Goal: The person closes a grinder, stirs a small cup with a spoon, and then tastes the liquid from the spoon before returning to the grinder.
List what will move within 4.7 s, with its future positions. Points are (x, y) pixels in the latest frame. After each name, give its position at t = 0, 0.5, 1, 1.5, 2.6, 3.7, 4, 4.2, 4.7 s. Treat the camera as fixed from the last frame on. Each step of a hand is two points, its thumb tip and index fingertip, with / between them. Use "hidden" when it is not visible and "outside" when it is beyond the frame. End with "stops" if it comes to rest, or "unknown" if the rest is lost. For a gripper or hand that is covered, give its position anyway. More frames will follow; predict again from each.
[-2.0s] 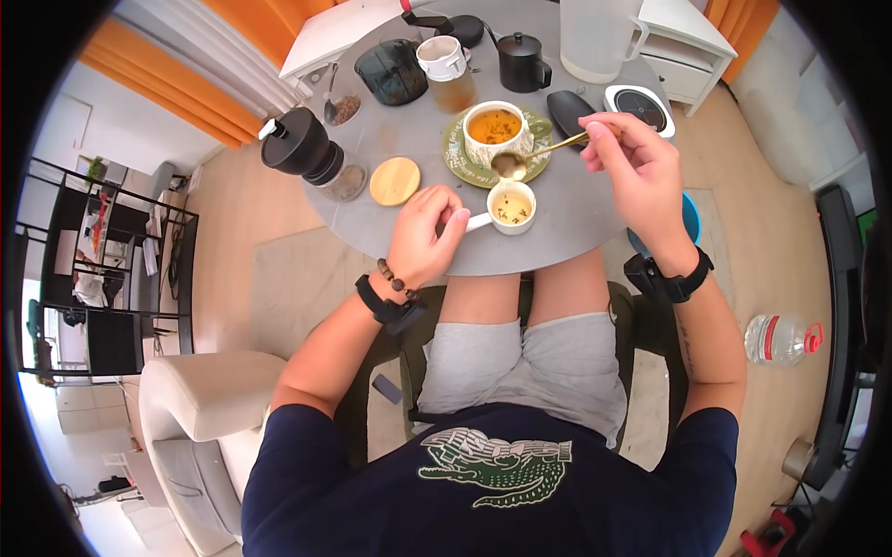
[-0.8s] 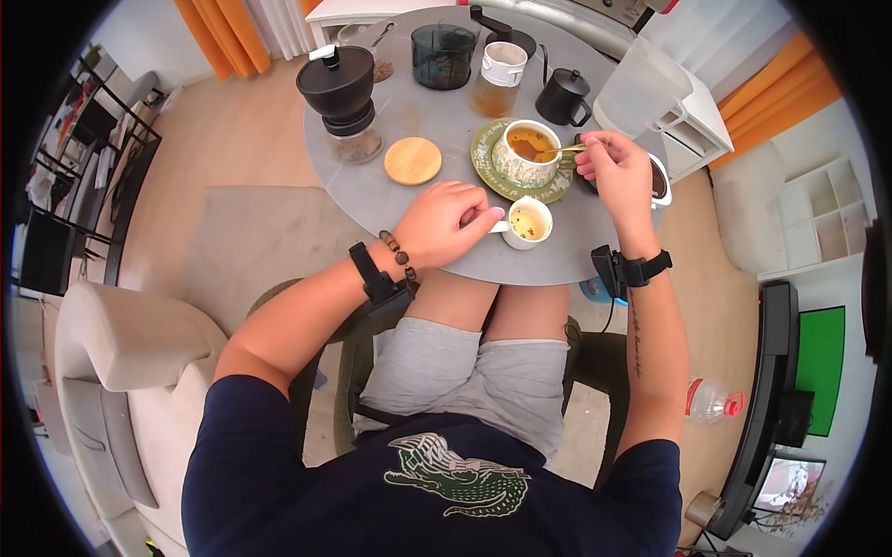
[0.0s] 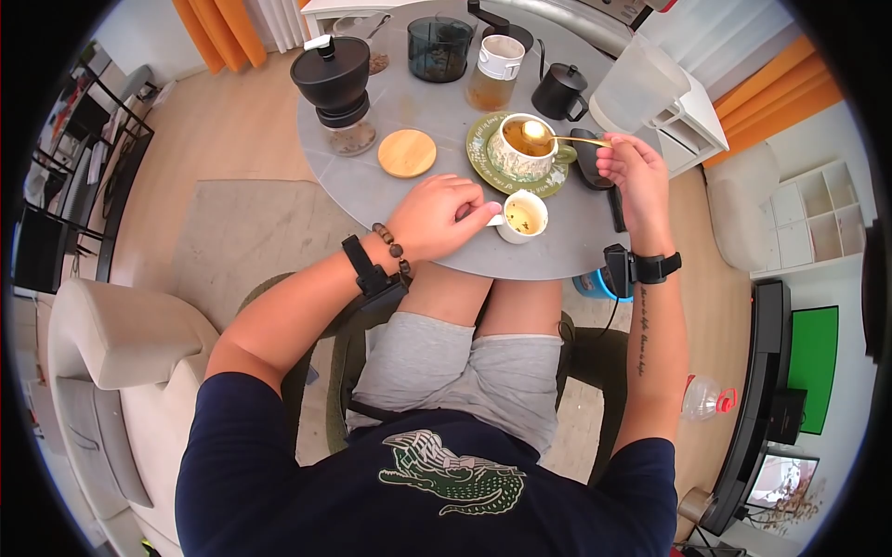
long gold spoon: (564, 138) (577, 150) (569, 199) (577, 182) (565, 142) (564, 145) (576, 152) (589, 172) (578, 210)
right hand: (617, 138)/(604, 136) (633, 150)/(618, 147) (618, 197)/(607, 190) (626, 184)/(613, 174) (597, 160)/(590, 149) (610, 159)/(597, 151) (627, 166)/(611, 159) (642, 187)/(625, 179) (617, 226)/(606, 211)

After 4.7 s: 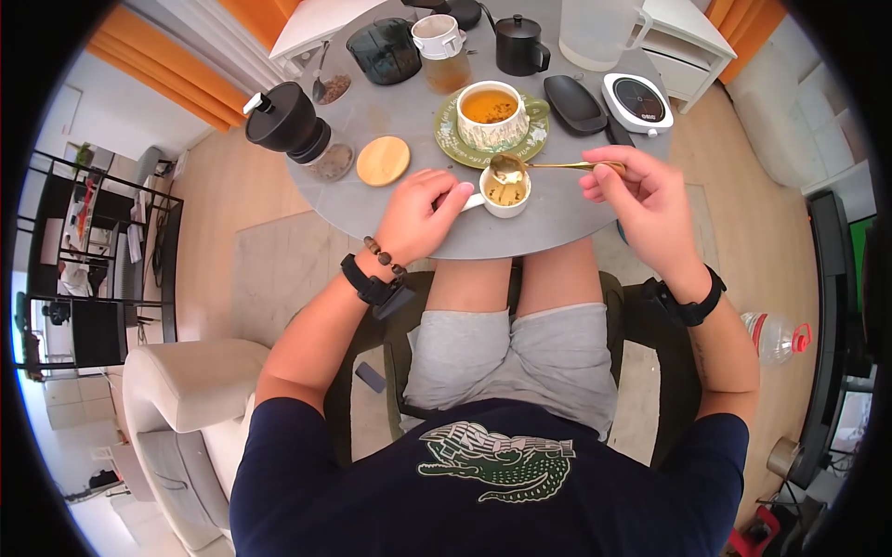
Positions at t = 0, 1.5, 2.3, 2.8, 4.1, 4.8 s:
long gold spoon: (549, 166) (533, 108) (542, 102) (547, 146) (521, 113) (548, 134)
right hand: (599, 170)/(583, 156) (572, 108)/(561, 100) (605, 94)/(585, 92) (594, 131)/(575, 126) (574, 107)/(560, 104) (612, 99)/(591, 102)

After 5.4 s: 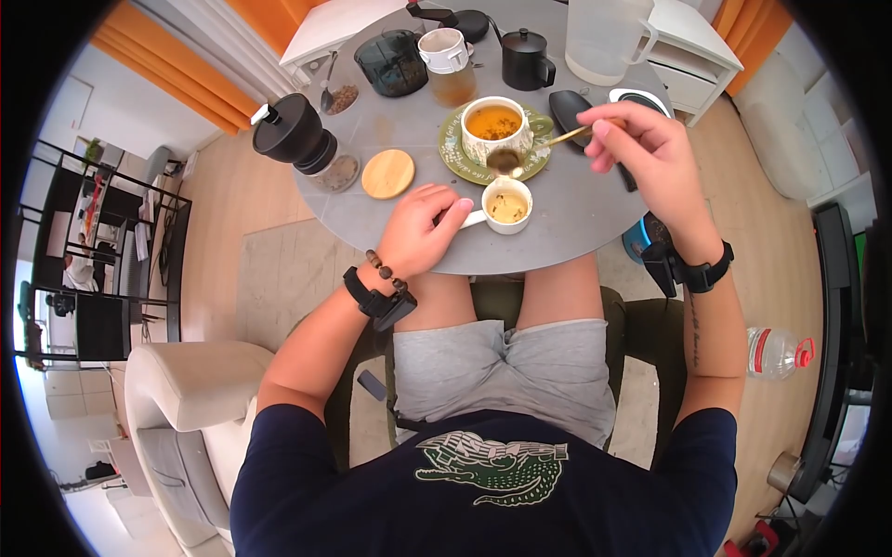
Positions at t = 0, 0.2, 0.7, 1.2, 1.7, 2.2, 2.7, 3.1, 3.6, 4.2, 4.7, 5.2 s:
long gold spoon: (541, 146) (536, 113) (526, 129) (532, 126) (535, 124) (549, 160) (537, 180) (532, 108) (524, 129) (525, 130) (536, 125) (546, 159)
right hand: (594, 131)/(576, 128) (596, 112)/(577, 101) (570, 134)/(556, 121) (583, 120)/(566, 116) (592, 115)/(575, 113) (599, 121)/(580, 127) (578, 161)/(565, 155) (591, 116)/(575, 99) (569, 136)/(558, 118) (577, 125)/(561, 122) (596, 116)/(577, 115) (591, 131)/(573, 133)

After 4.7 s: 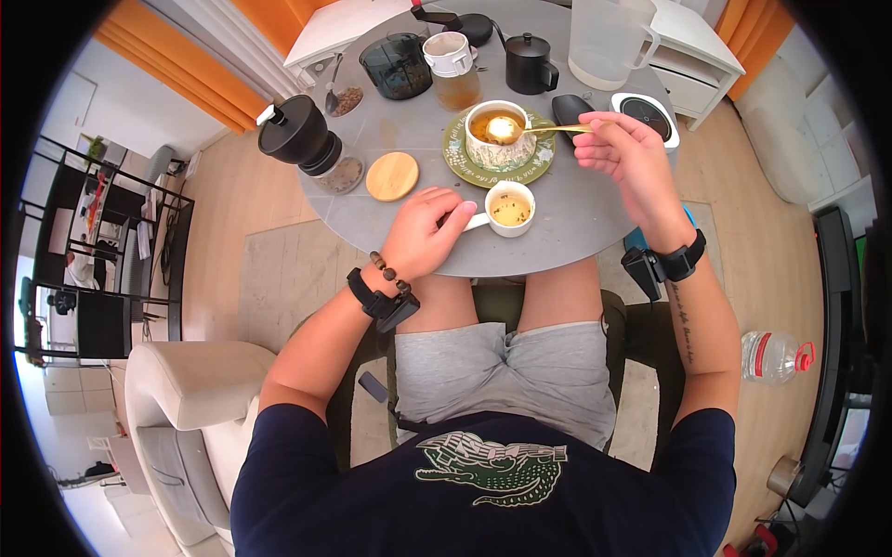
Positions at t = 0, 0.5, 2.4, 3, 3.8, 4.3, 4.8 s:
long gold spoon: (539, 130) (549, 162) (522, 136) (535, 129) (547, 175) (540, 126) (527, 132)
right hand: (598, 121)/(580, 120) (594, 136)/(576, 137) (568, 136)/(552, 129) (594, 119)/(575, 120) (584, 139)/(572, 147) (593, 133)/(579, 114) (566, 155)/(552, 131)

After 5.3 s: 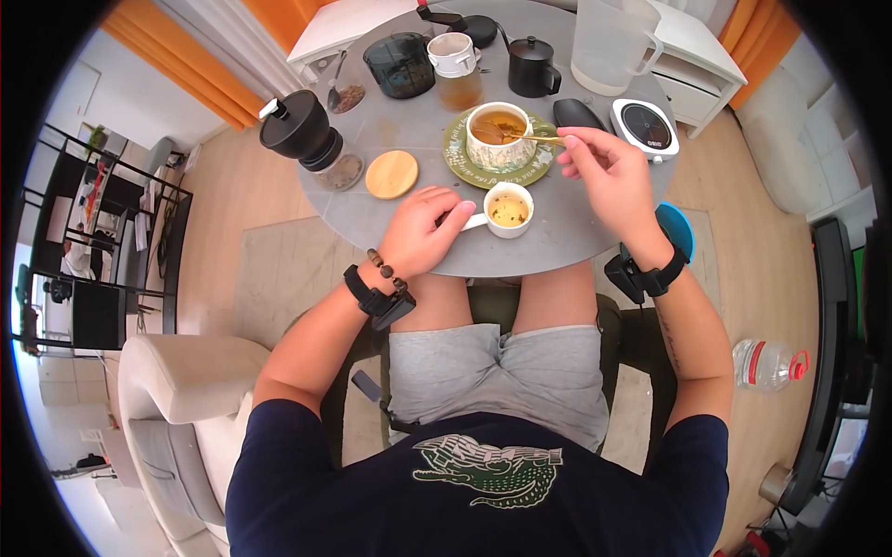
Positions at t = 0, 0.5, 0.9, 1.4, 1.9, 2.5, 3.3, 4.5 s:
long gold spoon: (528, 138) (525, 135) (535, 122) (537, 118) (527, 103) (513, 111) (518, 117) (542, 124)
left hand: (471, 208)/(456, 219) (468, 205)/(449, 219) (469, 206)/(452, 218) (460, 202)/(449, 216) (461, 200)/(449, 216) (454, 200)/(445, 216) stops
right hand: (570, 142)/(558, 133) (571, 145)/(564, 128) (584, 129)/(573, 119) (581, 142)/(573, 124) (561, 123)/(556, 107) (550, 119)/(549, 112) (557, 107)/(556, 105) (601, 111)/(590, 112)

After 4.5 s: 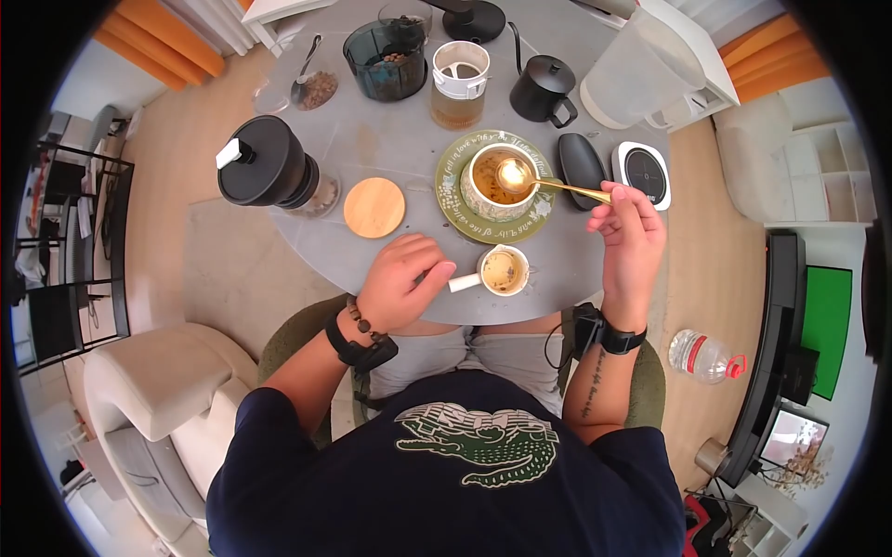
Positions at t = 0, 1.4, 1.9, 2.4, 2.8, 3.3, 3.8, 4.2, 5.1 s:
long gold spoon: (553, 184) (537, 276) (540, 282) (569, 222) (548, 188) (532, 188) (547, 185) (562, 206) (550, 272)
left hand: (451, 269)/(437, 275) (442, 250)/(440, 272) (444, 251)/(442, 270) stops
right hand: (620, 190)/(606, 183) (591, 290)/(589, 276) (592, 296)/(591, 282) (625, 248)/(624, 231) (590, 196)/(590, 185) (585, 187)/(577, 180) (609, 193)/(597, 184) (631, 215)/(619, 204) (608, 284)/(606, 270)

